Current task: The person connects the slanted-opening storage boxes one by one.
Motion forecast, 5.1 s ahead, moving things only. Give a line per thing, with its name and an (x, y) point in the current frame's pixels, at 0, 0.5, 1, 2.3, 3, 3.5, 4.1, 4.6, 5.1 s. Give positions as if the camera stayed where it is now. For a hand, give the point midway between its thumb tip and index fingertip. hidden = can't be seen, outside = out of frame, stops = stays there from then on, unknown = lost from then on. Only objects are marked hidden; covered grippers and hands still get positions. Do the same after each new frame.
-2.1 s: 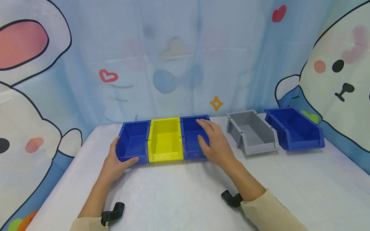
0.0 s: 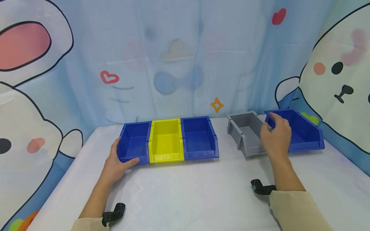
gray storage bin: (250, 133) (251, 134) (249, 133) (245, 126) (237, 124) (236, 125) stops
right hand: (276, 117) (278, 127) (277, 127) (272, 121) (264, 119) (262, 120) (260, 120) (266, 113) (233, 124)

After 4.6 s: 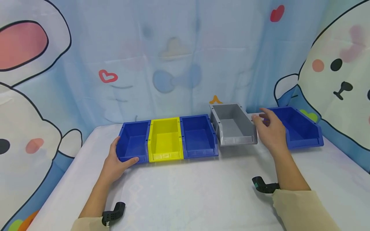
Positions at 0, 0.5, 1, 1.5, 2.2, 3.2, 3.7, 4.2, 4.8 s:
gray storage bin: (234, 124) (234, 124) (231, 126) (231, 131) stops
right hand: (265, 111) (232, 122) (226, 132) (225, 138) (230, 128) (279, 103) (321, 103) (334, 124) (329, 131)

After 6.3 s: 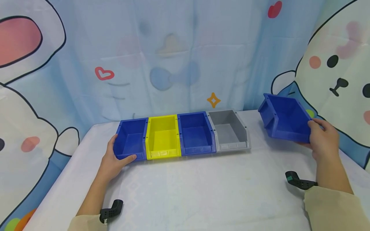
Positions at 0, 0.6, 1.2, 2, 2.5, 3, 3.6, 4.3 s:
blue storage bin: (286, 119) (277, 111) (266, 116) (264, 118) stops
right hand: (320, 118) (309, 110) (297, 111) (295, 114) (296, 113) (295, 112) (267, 110) (256, 120)

